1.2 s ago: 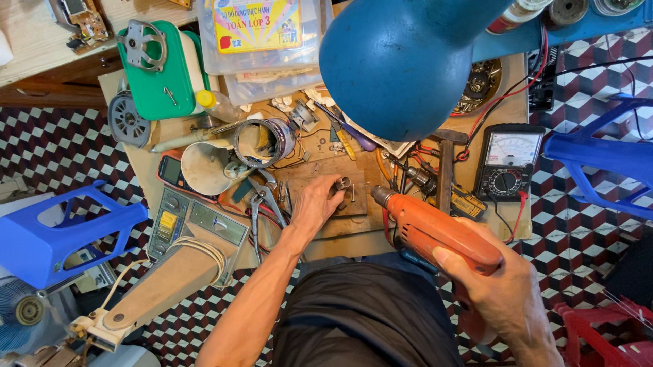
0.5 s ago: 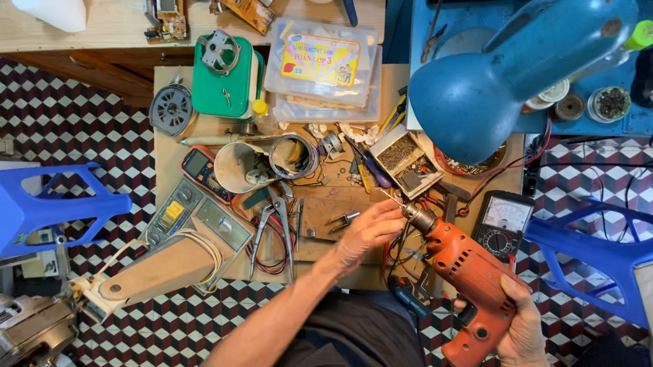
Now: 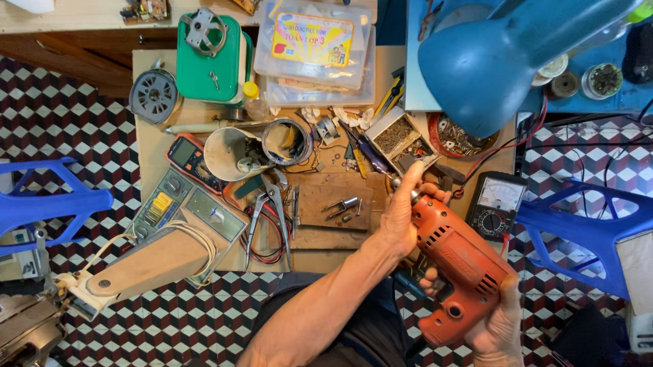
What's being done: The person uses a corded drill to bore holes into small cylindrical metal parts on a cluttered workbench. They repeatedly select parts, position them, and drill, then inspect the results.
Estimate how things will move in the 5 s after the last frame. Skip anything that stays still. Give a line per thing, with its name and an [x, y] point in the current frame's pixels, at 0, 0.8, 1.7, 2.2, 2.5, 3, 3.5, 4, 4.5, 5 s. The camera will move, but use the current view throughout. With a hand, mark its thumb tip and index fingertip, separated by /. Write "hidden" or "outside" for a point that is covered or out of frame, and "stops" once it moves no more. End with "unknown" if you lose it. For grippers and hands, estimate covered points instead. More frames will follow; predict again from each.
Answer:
orange corded drill: [461, 257] [452, 289] [444, 277] [451, 272] [445, 273] [430, 269] [400, 240] [392, 228] [393, 226] [403, 213]
left hand: [419, 166]/[424, 181] [428, 208]/[433, 223] [407, 197]/[421, 211] [353, 212]/[345, 194] [352, 205]/[349, 193] [349, 204]/[347, 191] [348, 203]/[345, 192] [346, 204]/[343, 192] [345, 205]/[343, 191] [339, 206]/[338, 194]
right hand: [518, 278]/[455, 245] [505, 312]/[450, 283] [466, 288]/[451, 269] [471, 293]/[462, 271] [462, 289]/[455, 270] [434, 287]/[441, 265] [392, 259]/[419, 236] [381, 242]/[407, 222] [382, 239]/[406, 219] [395, 219]/[410, 211]

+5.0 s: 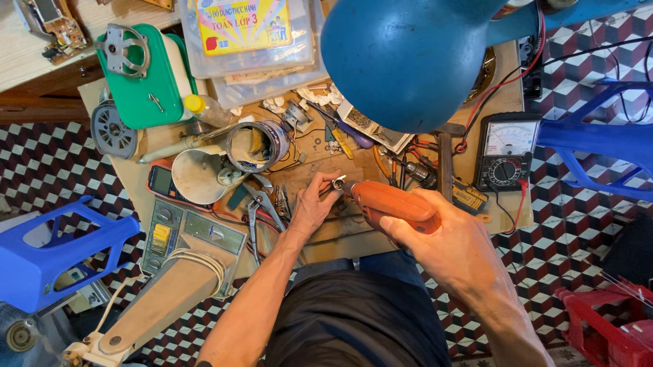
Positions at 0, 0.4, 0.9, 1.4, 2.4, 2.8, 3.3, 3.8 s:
orange corded drill: [393, 205] [394, 195] [391, 196] [388, 209] [413, 213] [406, 208] [396, 201] [391, 199]
right hand: [381, 218]/[404, 196] [381, 208]/[400, 192] [378, 206]/[396, 193] [377, 225]/[398, 198] [405, 231]/[432, 203] [399, 225]/[422, 197] [384, 215]/[402, 196] [380, 214]/[399, 192]

